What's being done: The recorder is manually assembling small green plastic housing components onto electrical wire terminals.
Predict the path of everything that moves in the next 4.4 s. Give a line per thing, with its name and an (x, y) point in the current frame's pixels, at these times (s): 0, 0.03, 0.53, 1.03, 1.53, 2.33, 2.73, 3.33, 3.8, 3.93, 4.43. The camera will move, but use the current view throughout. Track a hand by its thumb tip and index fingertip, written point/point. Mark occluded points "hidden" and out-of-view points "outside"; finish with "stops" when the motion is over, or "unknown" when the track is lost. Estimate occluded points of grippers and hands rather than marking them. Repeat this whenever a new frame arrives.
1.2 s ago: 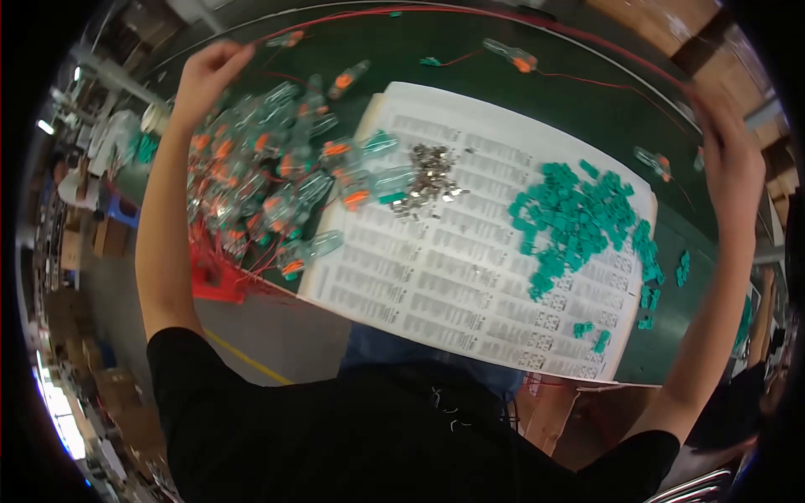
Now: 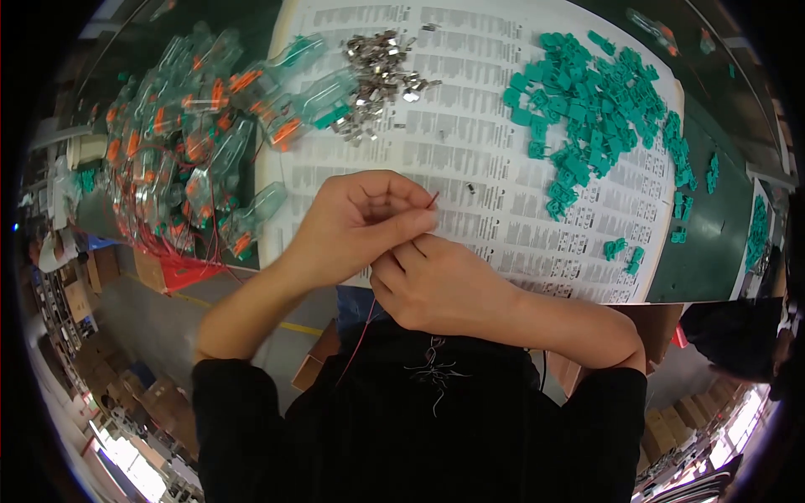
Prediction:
thin red wire: (369, 317) (371, 312) (381, 274) (375, 279) (377, 271) (371, 253) (383, 241) (377, 240) (378, 249) (379, 248) (384, 244)
small black-handled screwdriver: hidden hidden (506, 175) (501, 181) (494, 179) (527, 134) (512, 128) (506, 126) (530, 148) (508, 156) (520, 180)
left hand: (409, 218)/(420, 199) (421, 213)/(432, 199) (438, 185)/(445, 184) (433, 181)/(437, 186) (413, 162)/(421, 167) (429, 139)/(430, 131) (451, 151)/(445, 141) (453, 155)/(445, 142) (457, 159)/(450, 147) (455, 158)/(450, 146) (456, 161)/(468, 142)
right hand: (405, 290)/(400, 276) (405, 283)/(399, 269) (455, 180)/(457, 171) (454, 177)/(457, 179) (444, 175)/(447, 176) (473, 148)/(474, 134) (487, 146)/(477, 131) (485, 146)/(474, 132) (467, 160)/(470, 137) (463, 154)/(463, 131) (487, 167)/(500, 133)

